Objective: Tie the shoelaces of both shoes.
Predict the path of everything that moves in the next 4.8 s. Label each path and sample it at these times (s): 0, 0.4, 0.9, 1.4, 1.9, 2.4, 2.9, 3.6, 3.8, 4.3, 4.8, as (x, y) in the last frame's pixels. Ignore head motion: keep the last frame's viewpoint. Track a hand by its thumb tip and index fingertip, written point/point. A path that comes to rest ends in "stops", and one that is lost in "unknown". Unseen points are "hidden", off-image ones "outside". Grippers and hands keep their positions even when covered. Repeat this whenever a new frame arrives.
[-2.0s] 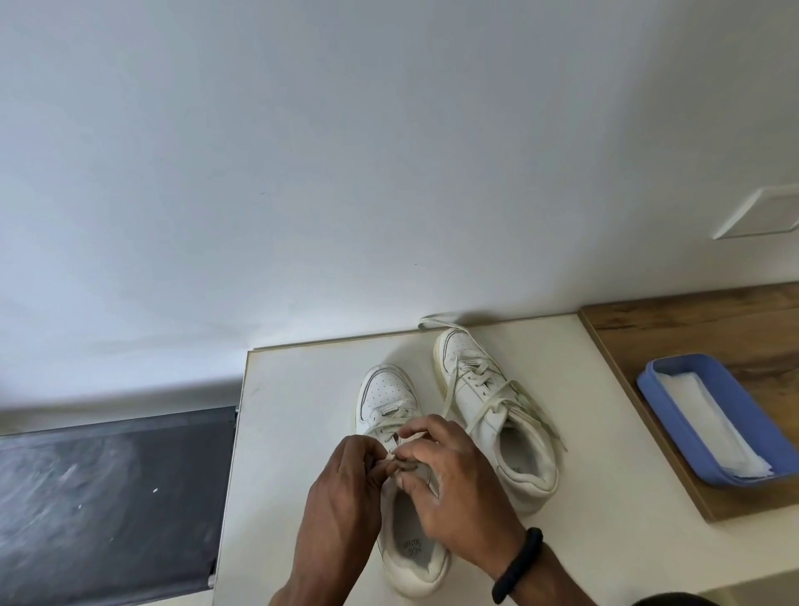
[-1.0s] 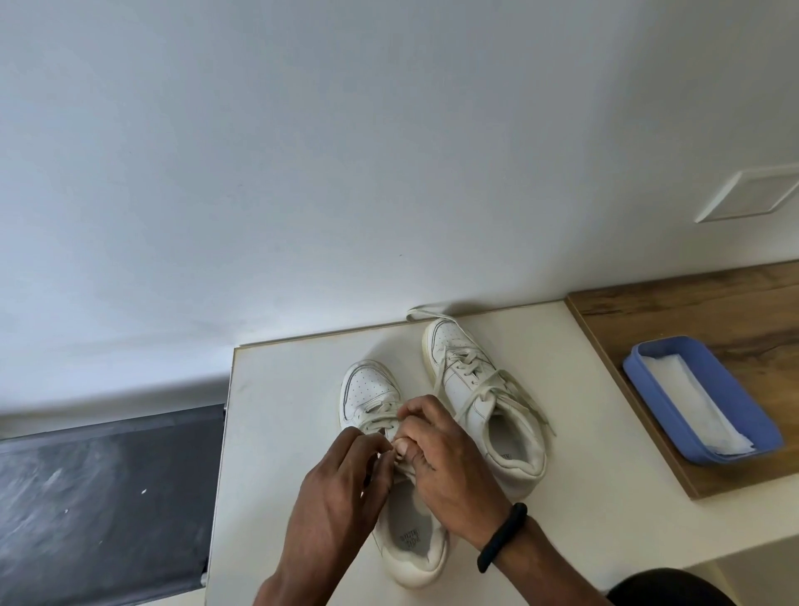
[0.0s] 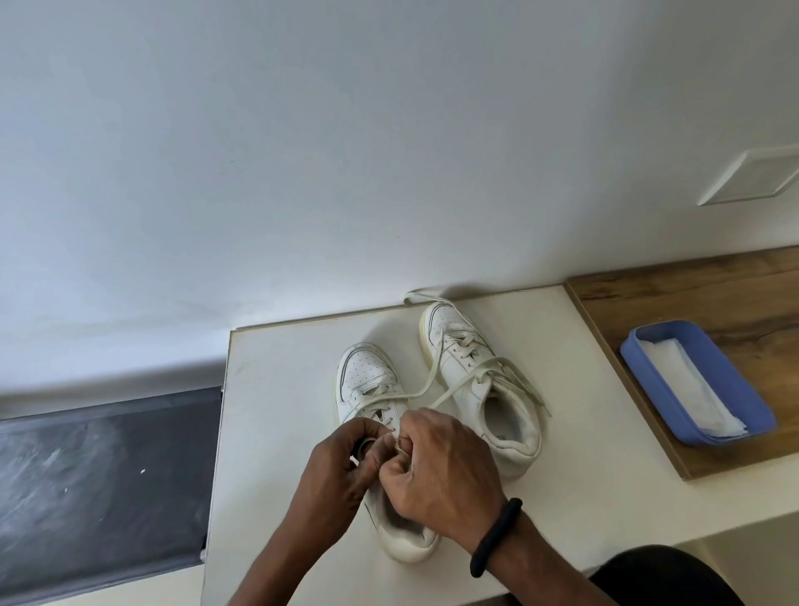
white left-foot sneaker with laces: (385, 450) (384, 453) (381, 463) (373, 456) (377, 450) (374, 452) (370, 457) (370, 457) (370, 457) (371, 457) (366, 462)
left hand: (391, 437)/(393, 450) (386, 427)/(383, 452) (377, 427)/(378, 442) (359, 425)/(360, 433) (284, 454)/(283, 482) (337, 436)/(339, 428) (347, 445)/(345, 458) (343, 454)/(333, 468) (332, 452)/(323, 466) (328, 465)/(319, 477) (321, 414)/(328, 441)
right hand: (394, 457)/(411, 456) (396, 448)/(409, 450) (472, 429)/(463, 421) (633, 387)/(634, 383) (399, 464)/(406, 431) (393, 453)/(411, 445) (399, 452)/(418, 455) (434, 434)/(439, 445) (432, 432)/(440, 444) (435, 436)/(450, 453) (440, 428)/(431, 436)

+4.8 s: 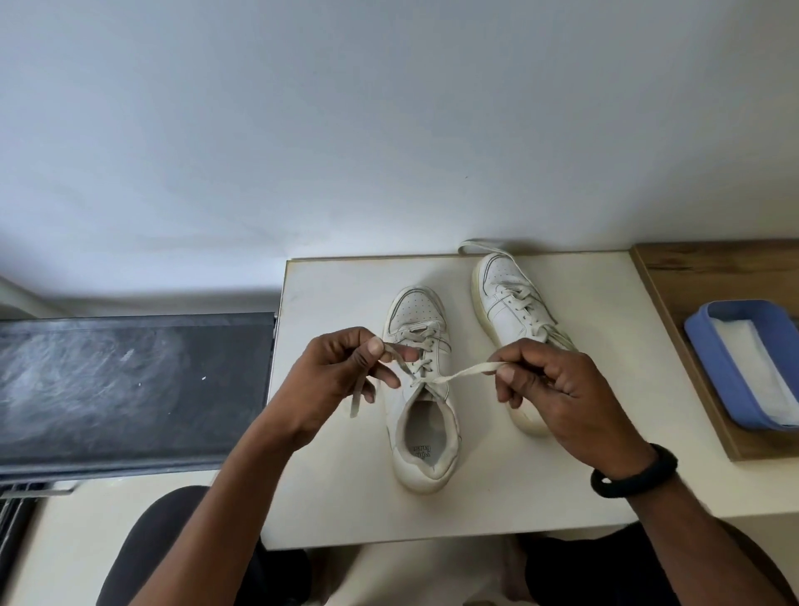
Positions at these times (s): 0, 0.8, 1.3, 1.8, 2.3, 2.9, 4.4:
left hand: (381, 340)/(384, 367) (413, 352)/(427, 364) (424, 368)/(415, 346) (428, 364)/(416, 360) (417, 355)/(413, 353) (423, 360)/(420, 364) (410, 348)/(399, 360)
right hand: (497, 369)/(488, 375) (451, 349)/(430, 347) (437, 351)/(438, 341) (435, 364)/(418, 351) (435, 348)/(421, 354) (438, 345)/(432, 346) (443, 346)/(445, 338)

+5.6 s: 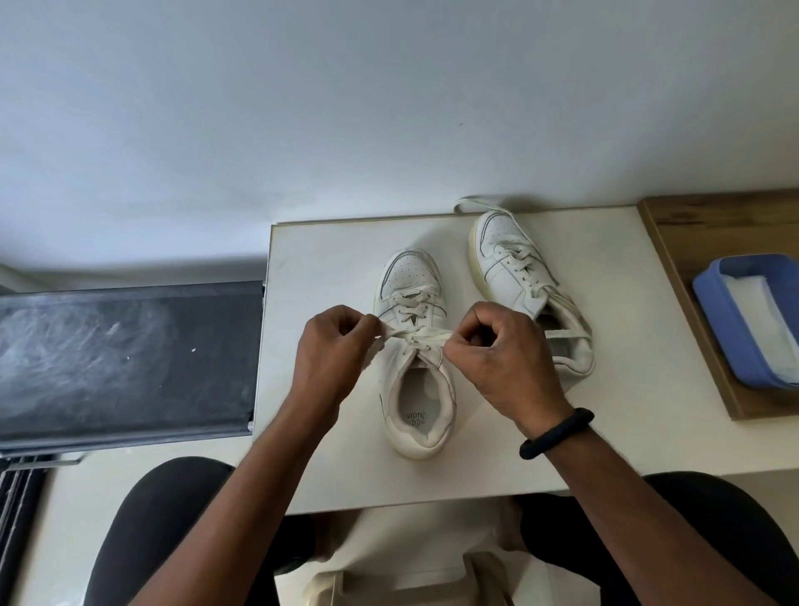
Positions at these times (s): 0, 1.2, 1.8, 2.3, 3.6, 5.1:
left hand: (380, 321)/(382, 332) (392, 339)/(399, 343) (367, 332)/(370, 321) (362, 338)/(368, 330) (428, 351)/(435, 338) (413, 333)/(427, 332)
right hand: (451, 343)/(458, 351) (457, 334)/(462, 326) (485, 354)/(487, 356) (480, 349)/(481, 341) (472, 350)/(476, 349) (435, 356)/(447, 357)

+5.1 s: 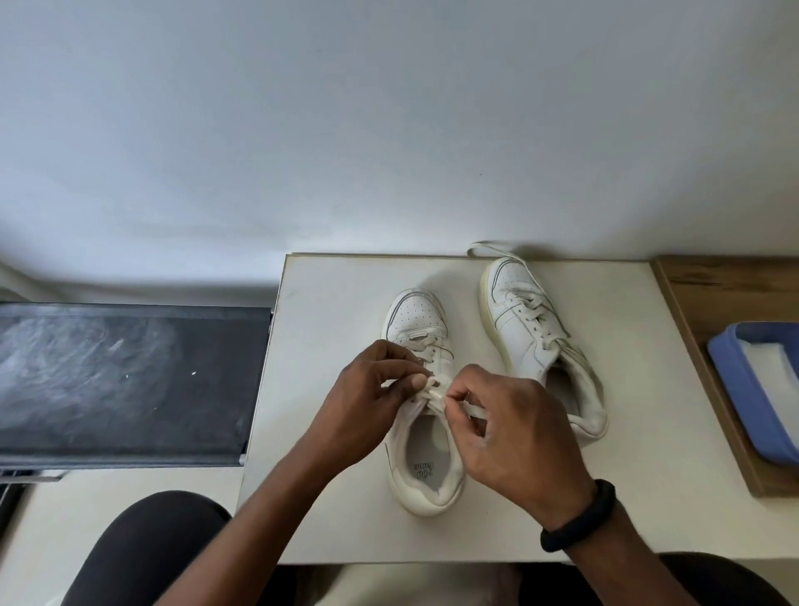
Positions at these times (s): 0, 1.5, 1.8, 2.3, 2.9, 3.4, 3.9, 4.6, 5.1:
left hand: (420, 376)/(435, 376) (403, 380)/(418, 376) (408, 370)/(403, 368) (409, 374)/(413, 371) (414, 394)/(415, 393) (389, 371)/(389, 383) (335, 353)/(340, 366) (359, 355)/(357, 338) (418, 389)/(428, 377)
right hand: (443, 403)/(455, 406) (428, 393)/(429, 378) (434, 391)/(431, 387) (434, 387)/(432, 386) (434, 387)/(439, 386) (439, 402)/(438, 377) (450, 408)/(442, 378) (449, 400)/(457, 401) (464, 402)/(467, 406)

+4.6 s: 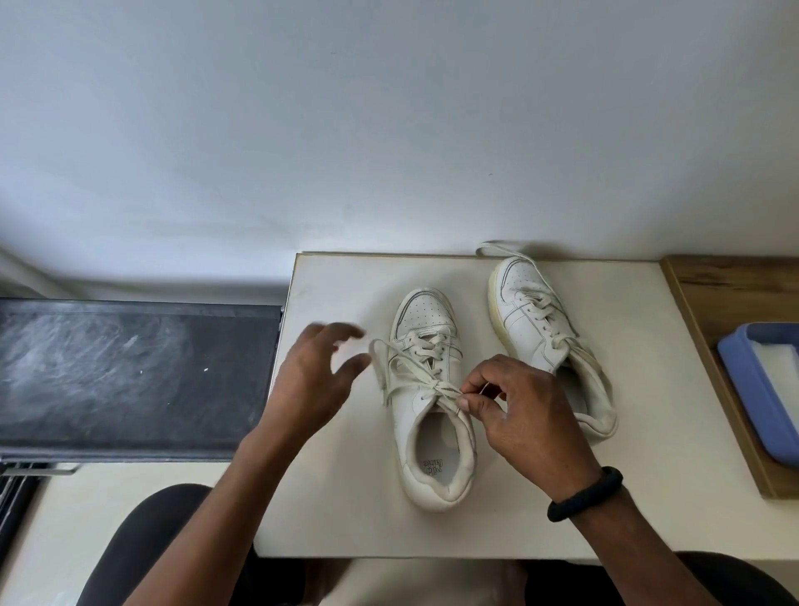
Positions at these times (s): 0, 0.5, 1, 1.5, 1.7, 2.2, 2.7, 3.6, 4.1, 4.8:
left hand: (369, 353)/(367, 336) (427, 388)/(437, 375) (377, 375)/(376, 375) (361, 380)/(371, 383) (356, 351)/(352, 377) (383, 378)/(388, 385) (248, 296)/(262, 291) (374, 334)/(371, 319) (414, 370)/(417, 367) (417, 383)/(429, 383)
right hand: (458, 399)/(466, 399) (473, 400)/(476, 404) (471, 402)/(475, 408) (473, 403)/(475, 408) (472, 402)/(476, 409) (472, 404)/(476, 410) (473, 402)/(476, 408) (414, 406)/(411, 407) (449, 404)/(436, 392) (445, 406)/(447, 397)

